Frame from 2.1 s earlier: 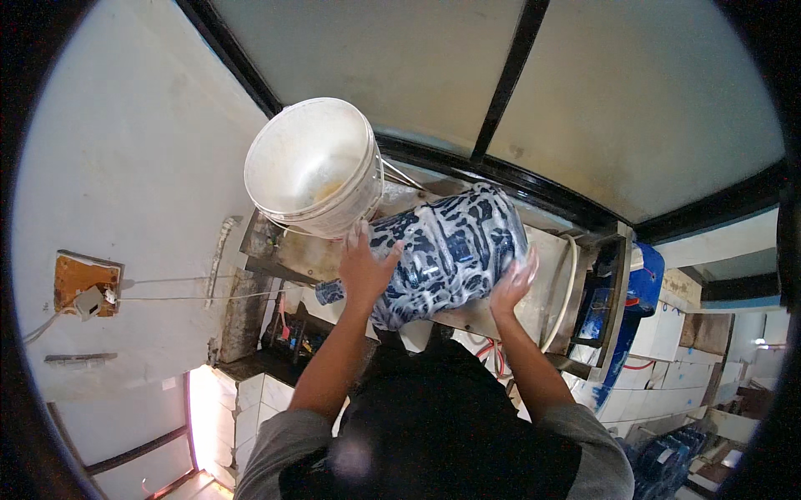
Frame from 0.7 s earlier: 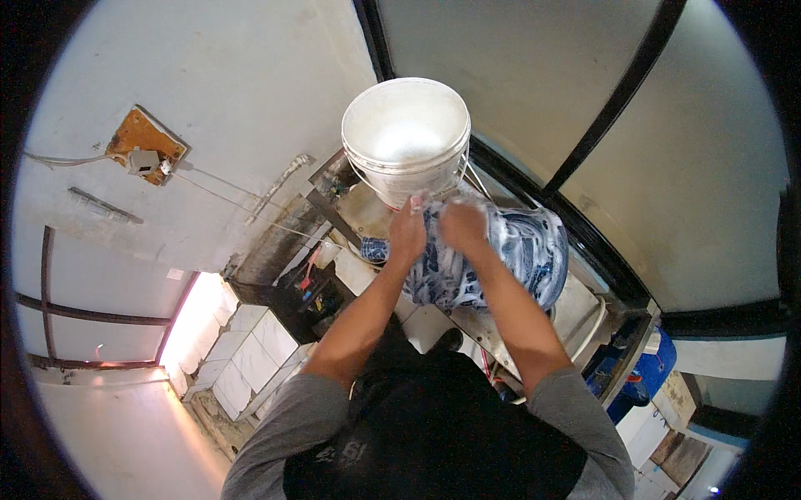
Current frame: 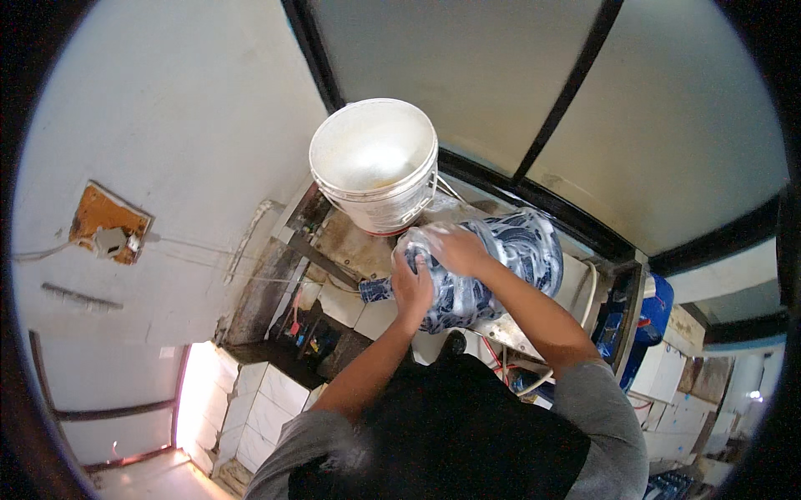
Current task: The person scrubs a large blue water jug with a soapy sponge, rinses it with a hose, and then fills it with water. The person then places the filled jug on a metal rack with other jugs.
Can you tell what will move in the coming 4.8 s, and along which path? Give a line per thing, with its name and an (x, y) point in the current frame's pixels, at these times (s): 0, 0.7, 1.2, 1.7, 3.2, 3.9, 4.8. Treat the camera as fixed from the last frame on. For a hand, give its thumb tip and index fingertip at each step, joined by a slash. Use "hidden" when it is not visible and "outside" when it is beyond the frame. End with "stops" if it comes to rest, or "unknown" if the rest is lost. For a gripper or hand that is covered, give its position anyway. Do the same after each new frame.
large blue water jug: (478, 269) (481, 273) (489, 277) (562, 251) (546, 222) (541, 230) (525, 232)
left hand: (424, 257)/(410, 241) (427, 258)/(410, 231) (428, 252)/(417, 232) (494, 187)/(494, 190) (496, 175)/(490, 159) (495, 184)/(500, 162) (563, 219)/(584, 199)
right hand: (429, 248)/(422, 231) (566, 275)/(574, 275) (551, 307)/(537, 303) (624, 285)/(620, 272) (502, 195)/(501, 164) (543, 162)/(553, 164) (452, 184)/(456, 170)

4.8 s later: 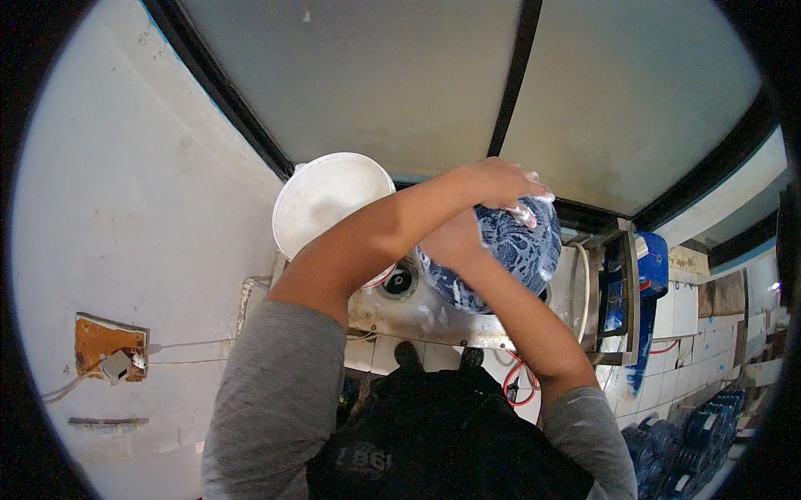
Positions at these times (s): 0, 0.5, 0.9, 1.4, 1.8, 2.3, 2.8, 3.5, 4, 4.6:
large blue water jug: (497, 250) (491, 247) (484, 250) (499, 255) (504, 255) (492, 264) (472, 270) (471, 273) (502, 255) (486, 247)
green and yellow sponge: hidden hidden hidden hidden hidden (520, 258) (555, 263) (501, 226) (447, 194) (333, 239)
left hand: (530, 225)/(545, 196) (528, 229)/(546, 202) (528, 224)/(542, 196) (523, 208)/(527, 188) (511, 195)/(513, 181) (494, 202)/(495, 194) (472, 227)/(468, 206) (435, 289)/(395, 257) (450, 287)/(421, 253) (452, 288)/(413, 245)
right hand: (411, 229)/(412, 213) (420, 290)/(415, 272) (430, 311)/(417, 290) (447, 276)/(453, 244) (567, 241)/(565, 235) (515, 273)/(529, 242) (555, 270)/(560, 253) (550, 263)/(536, 259) (459, 193)/(470, 182) (536, 246)/(563, 246)

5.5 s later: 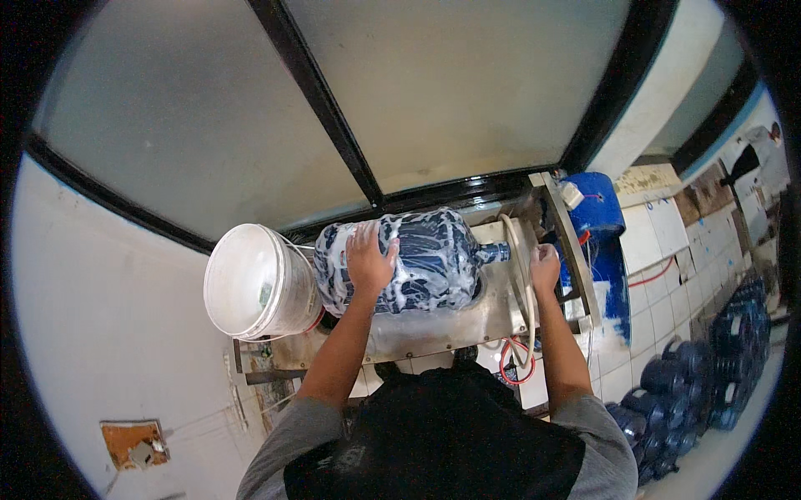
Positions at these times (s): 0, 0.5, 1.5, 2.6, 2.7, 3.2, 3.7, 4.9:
cream rubber hose: (523, 275) (561, 254) (503, 355) (522, 321) (528, 314) (539, 304) (537, 286) (528, 363)
left hand: (395, 241)/(376, 223) (392, 239)/(377, 224) (460, 261)/(450, 224) (419, 206)/(436, 205) (415, 206)/(434, 205) (424, 198)/(441, 206) (455, 207)/(447, 222) (520, 304)/(525, 320)
right hand: (536, 249)/(540, 249) (568, 274)/(564, 294) (519, 417)/(527, 401) (560, 378)/(563, 361) (564, 370)/(566, 355) (582, 341)/(579, 327) (580, 354)/(577, 338) (453, 275)/(463, 280)

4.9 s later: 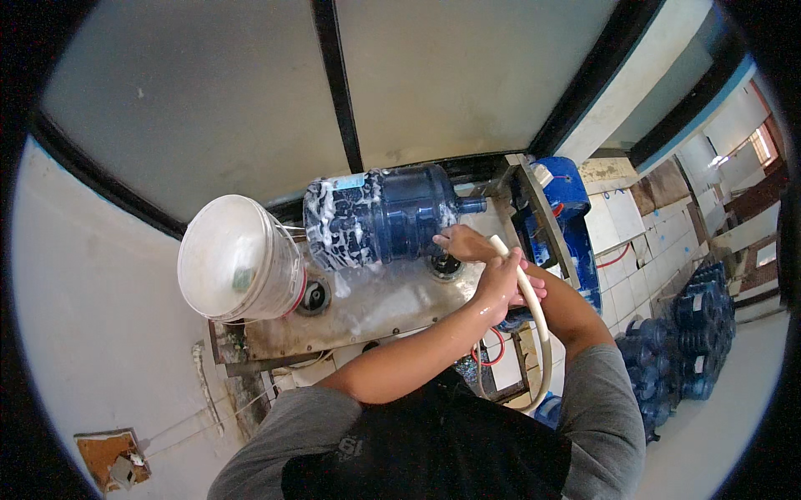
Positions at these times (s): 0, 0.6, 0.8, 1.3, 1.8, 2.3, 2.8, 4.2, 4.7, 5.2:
cream rubber hose: (532, 300) (560, 311) (556, 306) (541, 292) (555, 300) (552, 297) (539, 297) (458, 223) (411, 228) (422, 237)
left hand: (516, 247)/(520, 264) (560, 252)/(558, 274) (553, 247)/(554, 268) (526, 233)/(529, 251) (547, 249)/(550, 269) (536, 237)/(539, 256) (516, 234)/(522, 251) (409, 219)/(394, 183) (406, 212)/(397, 182) (359, 224)/(341, 202)
right hand: (438, 238)/(446, 245) (474, 224)/(475, 230) (488, 203)/(484, 201) (458, 232)/(462, 229) (474, 240)/(473, 238) (480, 227)/(474, 232) (461, 219)/(455, 225) (483, 239)/(473, 222) (446, 243)/(437, 229) (452, 250)/(446, 239)

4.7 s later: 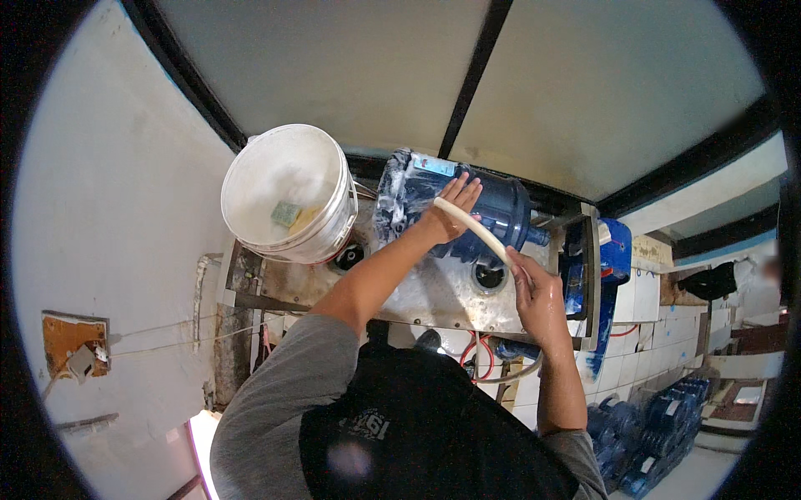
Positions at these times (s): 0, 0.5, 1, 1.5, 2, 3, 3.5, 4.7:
large blue water jug: (453, 210) (454, 216) (451, 218) (449, 224) (452, 227) (451, 220) (453, 237) (458, 218)
cream rubber hose: (491, 241) (494, 253) (461, 200) (448, 207) (455, 239) (475, 242) (439, 249) (449, 267)
left hand: (475, 217)/(480, 186) (429, 210)/(421, 182) (431, 200)/(428, 179) (398, 198)/(381, 182) (392, 228)/(377, 211) (417, 194)/(405, 170) (371, 212)/(384, 219) (423, 252)/(387, 213)
right hand: (517, 269)/(513, 253) (517, 277)/(513, 264) (485, 230)/(479, 214) (474, 226)/(468, 212) (480, 266)/(474, 251) (496, 272)/(493, 253) (465, 274)/(458, 254) (476, 301)/(473, 280)

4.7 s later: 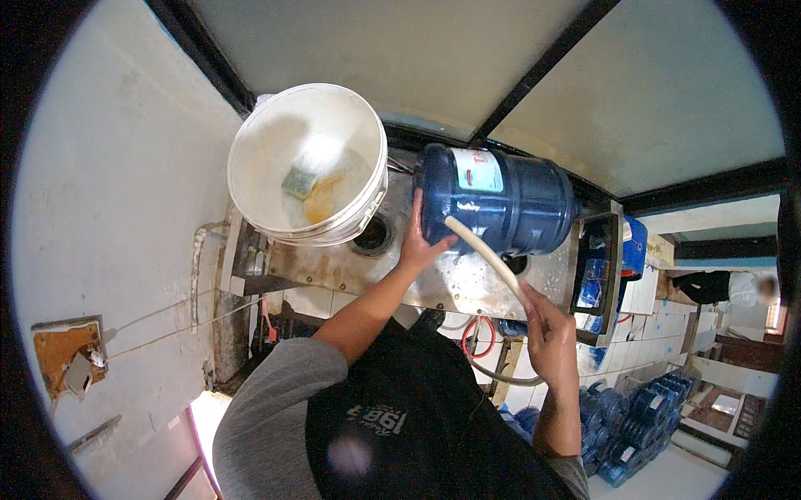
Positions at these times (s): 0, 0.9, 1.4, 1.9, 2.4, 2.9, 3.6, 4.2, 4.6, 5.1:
large blue water jug: (493, 203) (498, 203) (500, 214) (500, 212) (496, 216) (482, 222) (485, 213) (479, 221) (480, 225) (475, 228)
cream rubber hose: (501, 267) (513, 261) (505, 269) (536, 265) (592, 281) (591, 281) (616, 275) (602, 273) (602, 265) (592, 284)
left hand: (455, 237)/(418, 191) (454, 223)/(416, 190) (414, 193)/(420, 181) (464, 189)/(437, 181) (448, 201)/(424, 182) (413, 239)/(388, 206) (551, 234)/(551, 207) (540, 247)/(546, 229) (553, 255)/(558, 224) (554, 241)/(555, 207)
right hand: (527, 306)/(525, 283) (532, 300)/(532, 277) (525, 304)/(524, 281) (548, 301)/(550, 282) (593, 309)/(596, 295) (596, 308)/(597, 294) (619, 305)/(621, 289) (607, 300)/(609, 283) (604, 294)/(608, 277) (593, 323)/(598, 305)

